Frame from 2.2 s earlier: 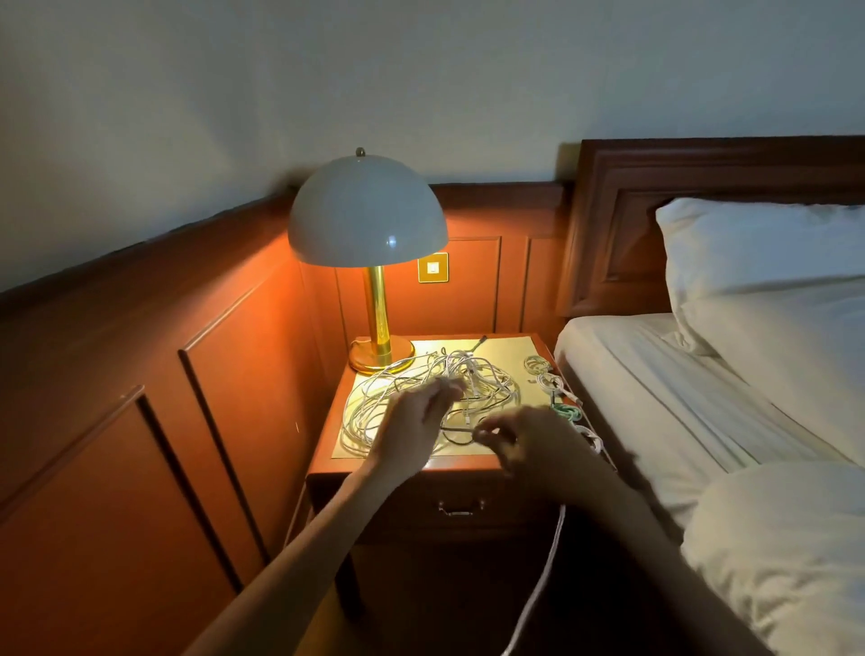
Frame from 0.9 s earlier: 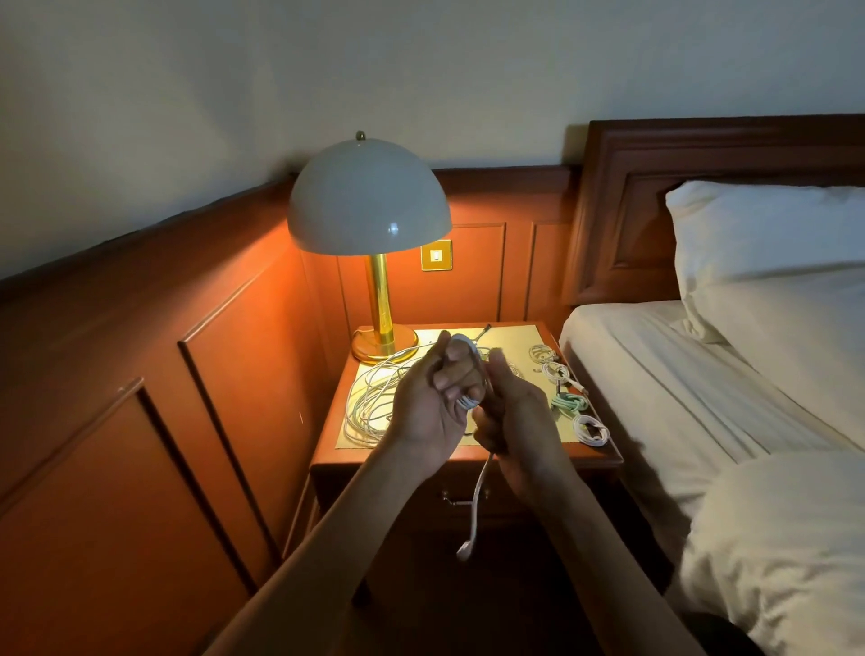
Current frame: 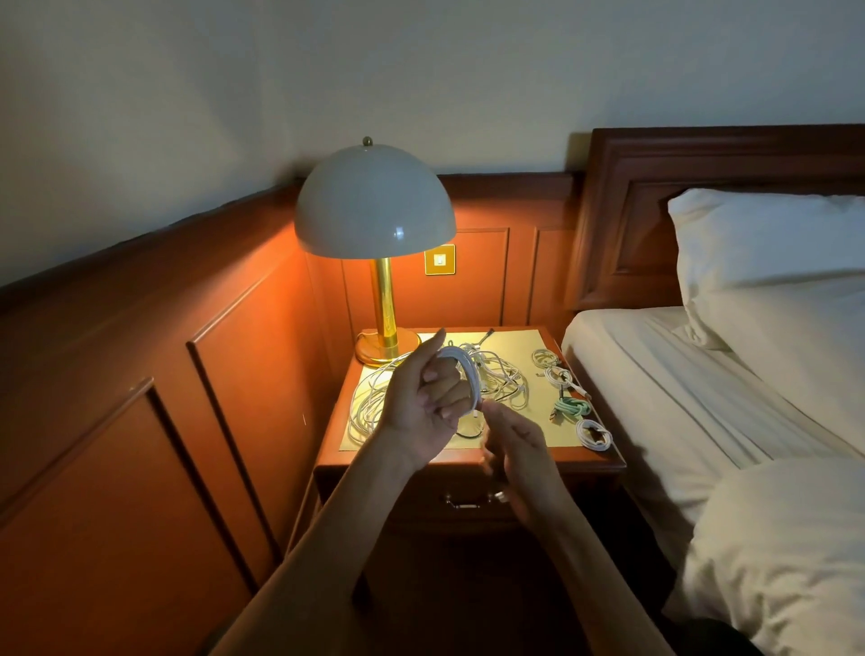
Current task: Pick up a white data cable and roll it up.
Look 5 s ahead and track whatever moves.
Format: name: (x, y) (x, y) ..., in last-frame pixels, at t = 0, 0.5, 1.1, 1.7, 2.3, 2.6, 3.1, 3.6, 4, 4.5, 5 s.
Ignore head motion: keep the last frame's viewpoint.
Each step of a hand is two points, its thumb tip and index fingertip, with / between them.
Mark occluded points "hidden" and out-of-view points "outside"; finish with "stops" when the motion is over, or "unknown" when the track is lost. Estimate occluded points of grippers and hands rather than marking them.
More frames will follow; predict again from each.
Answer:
white data cable: (468, 373) (478, 371) (479, 361) (477, 406) (476, 406) (482, 434) (512, 409) (494, 402) (494, 401) (472, 400) (481, 395)
left hand: (447, 338)/(429, 382) (465, 333)/(444, 378) (467, 335)/(453, 389) (465, 360)/(474, 383) (457, 360)/(469, 387) (479, 381)/(485, 413) (495, 371)/(501, 400) (487, 364)/(484, 374) (486, 365)/(487, 380) (453, 364)/(464, 394) (460, 356)/(466, 395)
right hand: (487, 402)/(468, 420) (492, 368)/(465, 365) (492, 374)/(479, 393) (477, 371)/(481, 387) (484, 377)/(486, 399) (489, 386)/(487, 411) (517, 369)/(515, 376) (496, 400)/(490, 395) (485, 393)/(500, 363) (511, 364)/(505, 358) (526, 412)/(529, 391)

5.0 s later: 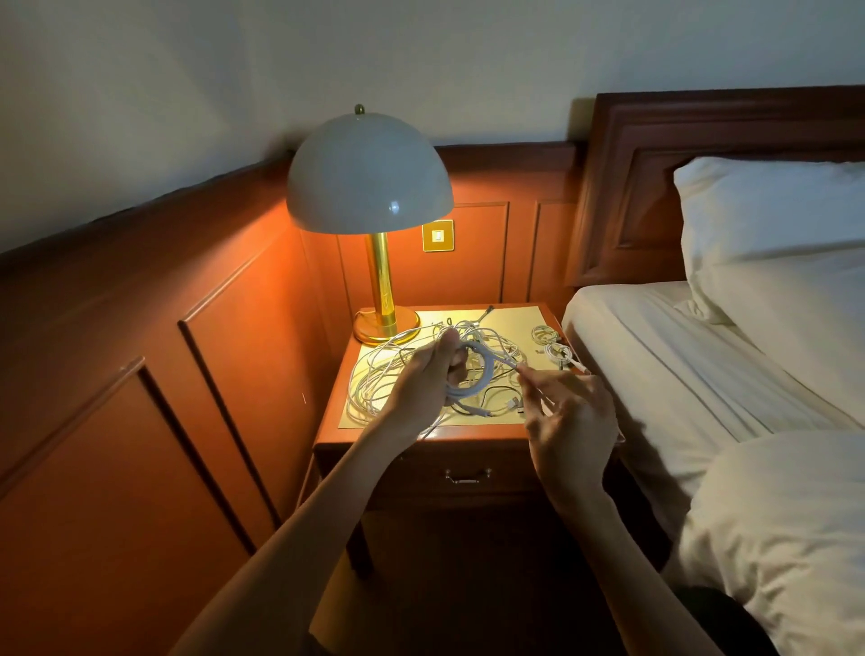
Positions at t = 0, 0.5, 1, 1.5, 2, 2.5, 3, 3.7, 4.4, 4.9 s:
white data cable: (477, 371) (488, 389) (484, 399) (477, 403) (460, 385) (467, 382) (484, 388) (479, 389) (473, 440) (475, 433)
left hand: (455, 331)/(462, 371) (470, 346)/(478, 381) (471, 360)/(467, 389) (467, 359)/(459, 379) (437, 339)/(441, 359) (447, 341)/(461, 368) (460, 352)/(475, 381) (458, 351)/(458, 367) (501, 401)/(476, 412) (485, 383)/(475, 413)
right hand: (523, 387)/(527, 366) (504, 385)/(510, 367) (495, 393)/(481, 384) (484, 392)/(467, 391) (473, 415)/(466, 416) (487, 419)/(475, 427) (500, 394)/(502, 388) (479, 401)/(465, 395) (474, 439)/(474, 426) (491, 425)/(484, 419)

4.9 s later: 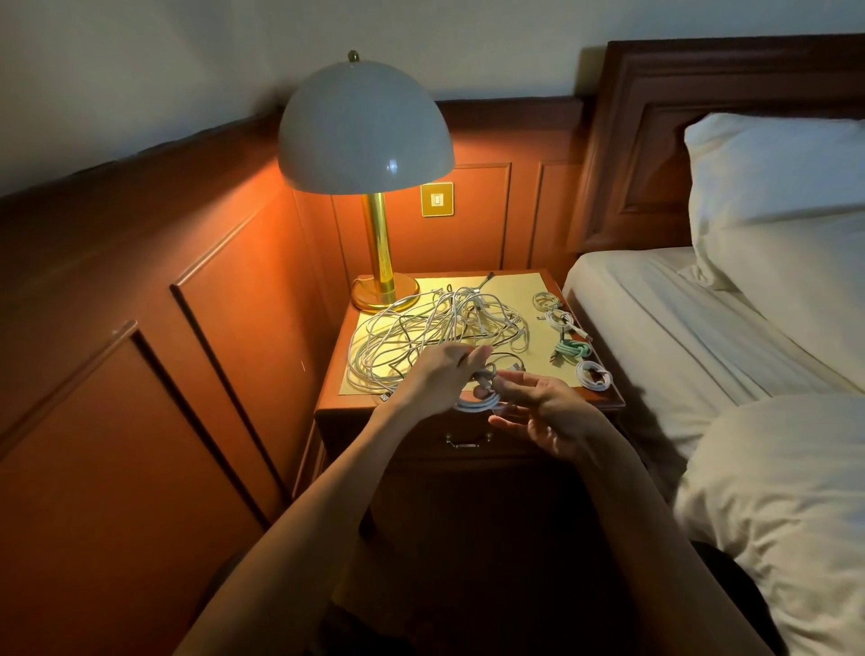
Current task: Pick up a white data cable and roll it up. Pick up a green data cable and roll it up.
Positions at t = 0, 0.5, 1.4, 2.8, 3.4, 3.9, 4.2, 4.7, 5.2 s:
white data cable: (477, 396) (469, 408) (467, 400) (504, 357) (540, 272) (535, 289) stops
green data cable: hidden hidden hidden hidden (478, 288) (478, 288) (478, 288) (462, 265) (457, 232)
left hand: (487, 347)/(477, 377) (476, 354)/(474, 389) (475, 347)/(466, 380) (501, 309)/(487, 338) (481, 266)/(477, 271) (467, 265)/(465, 269) (460, 271)/(459, 274) (461, 268)/(454, 265) (440, 244)/(438, 255)
right hand: (494, 387)/(487, 383) (479, 412)/(481, 388) (470, 386)/(462, 398) (512, 348)/(518, 335) (551, 267)/(556, 271) (541, 283)/(551, 284) (523, 267)/(522, 259) (474, 256)/(474, 258) (463, 258)/(467, 252)

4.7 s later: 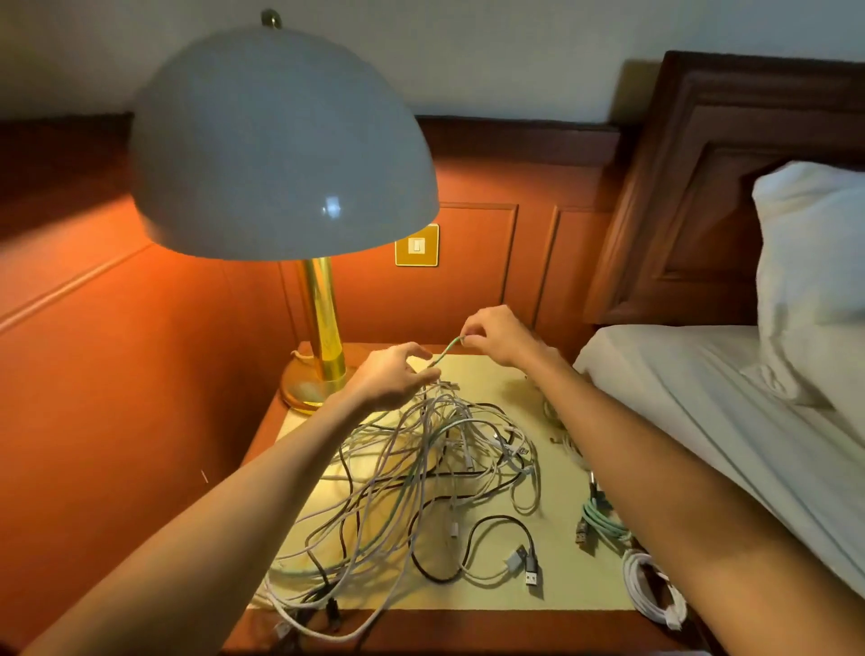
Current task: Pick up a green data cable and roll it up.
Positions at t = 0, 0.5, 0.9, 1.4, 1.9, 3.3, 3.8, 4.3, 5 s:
green data cable: (443, 353) (435, 324) (398, 325) (398, 300) (428, 256) (575, 204) (643, 418) hidden hidden
left hand: (440, 368)/(431, 357) (405, 347)/(401, 363) (384, 324)/(381, 336) (342, 412)/(337, 414) (345, 336)/(353, 377) (427, 413)/(391, 317) unknown
right hand: (461, 342)/(462, 343) (442, 378)/(450, 359) (336, 381)/(348, 392) (400, 278)/(389, 294) (481, 247)/(456, 252) (523, 205)/(502, 212) (605, 539)/(621, 555) unknown

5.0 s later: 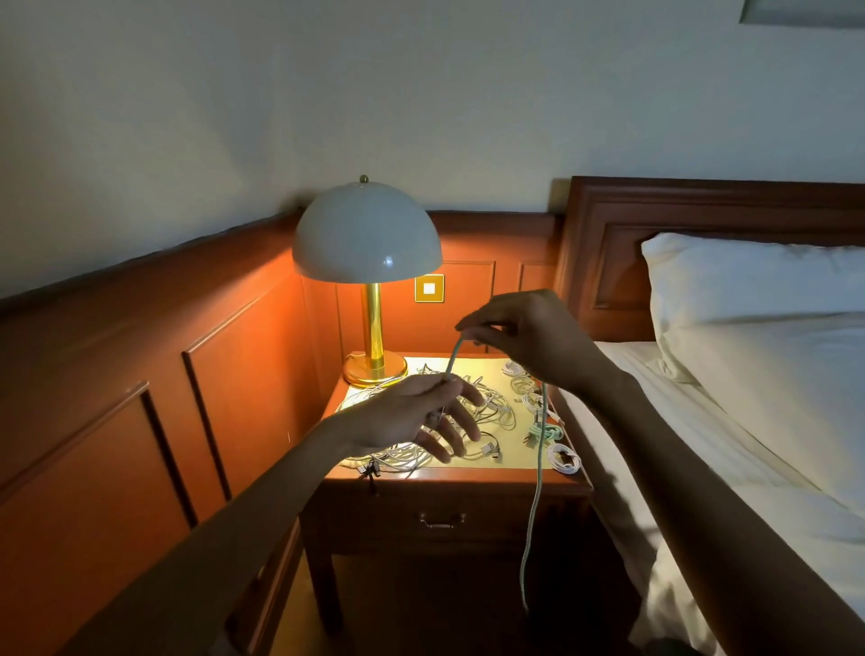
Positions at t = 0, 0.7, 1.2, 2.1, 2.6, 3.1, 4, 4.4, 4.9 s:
green data cable: (543, 406) (574, 530) (443, 404) (431, 413) (432, 410) (428, 417) (442, 438) (440, 435) (441, 409)
left hand: (463, 383)/(479, 406) (461, 382)/(468, 405) (437, 362)/(466, 364) (428, 376)/(443, 376) (430, 374)/(456, 393) (445, 410)/(453, 424) (452, 400)/(433, 462) (438, 393)/(435, 442) (420, 385)/(437, 405)
right hand: (466, 331)/(459, 322) (477, 383)/(476, 384) (450, 430)/(441, 448) (446, 447)/(435, 458) (466, 397)/(458, 420) (446, 456)/(445, 454) (449, 433)/(441, 445) (446, 427)/(449, 442) (453, 414)/(452, 422)

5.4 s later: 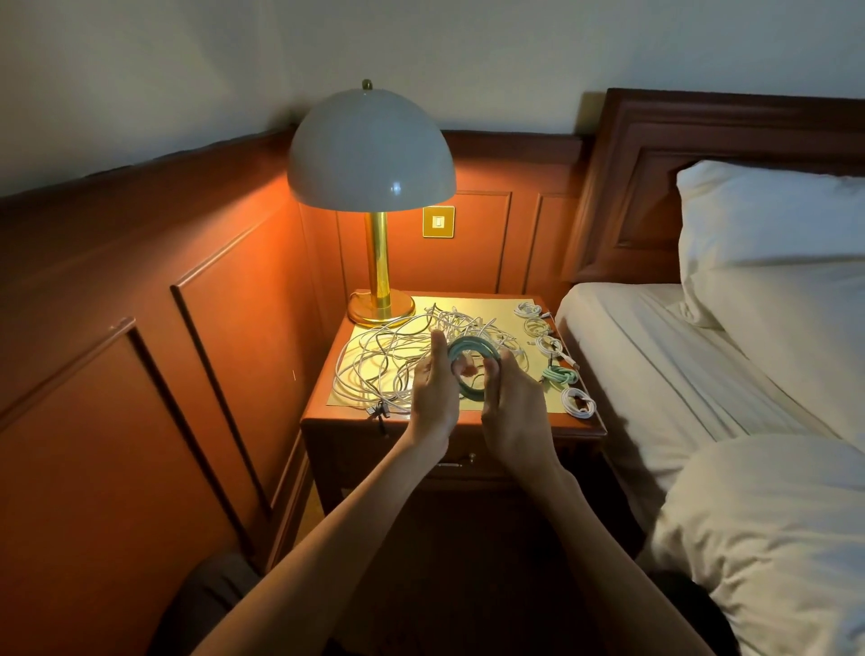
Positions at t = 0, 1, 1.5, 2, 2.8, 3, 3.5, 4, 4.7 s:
green data cable: (474, 368) (515, 413) (500, 383) (492, 393) (472, 370) (464, 368) (498, 373) stops
left hand: (437, 333)/(474, 366) (502, 377)/(493, 397) (488, 352)/(479, 368) (488, 364)/(479, 382) (459, 340)/(459, 372) (450, 337)/(444, 373) (480, 340)/(475, 376) (487, 346)/(483, 383) (476, 347)/(472, 363)
right hand: (487, 359)/(482, 369) (527, 354)/(514, 357) (510, 366)/(500, 367) (485, 390)/(499, 367) (524, 355)/(515, 352) (531, 376)/(526, 370) (502, 398)/(500, 376) (524, 375)/(505, 369) (473, 384)/(469, 384)

